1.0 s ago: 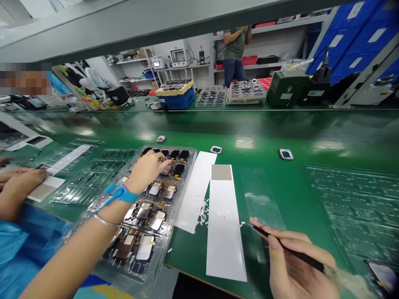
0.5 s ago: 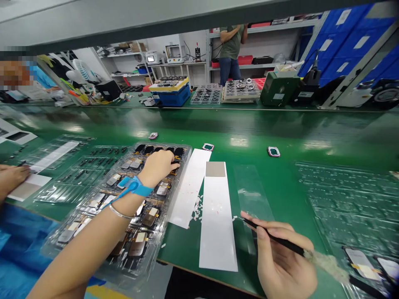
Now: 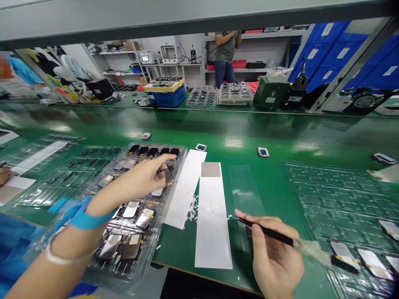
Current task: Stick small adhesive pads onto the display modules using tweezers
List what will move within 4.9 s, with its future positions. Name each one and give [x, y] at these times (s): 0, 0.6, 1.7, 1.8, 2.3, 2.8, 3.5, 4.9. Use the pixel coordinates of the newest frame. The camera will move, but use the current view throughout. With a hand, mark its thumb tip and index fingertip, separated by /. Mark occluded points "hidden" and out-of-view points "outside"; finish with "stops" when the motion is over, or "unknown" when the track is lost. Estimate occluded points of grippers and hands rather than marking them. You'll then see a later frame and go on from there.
black tweezers with taped handle: [291, 242] [233, 253] [235, 219] [237, 211] [239, 217] [233, 222] [234, 210] [235, 169]
small black display module with orange flex cable: [168, 174] [205, 215] [201, 218] [202, 220] [202, 223] [203, 222] [205, 222] [214, 225]
left hand: [162, 178]/[175, 161] [207, 213]/[208, 219] [205, 213]/[207, 218] [204, 215]/[206, 219] [208, 220]/[207, 220] [203, 217]/[205, 223] [208, 218]/[205, 220] [216, 223]/[214, 232]
right hand: [257, 226]/[259, 226] [220, 219]/[215, 220] [222, 206]/[223, 214] [220, 207]/[221, 214] [210, 216]/[213, 227] [211, 217]/[209, 224] [217, 205]/[216, 215] [221, 167]/[228, 170]

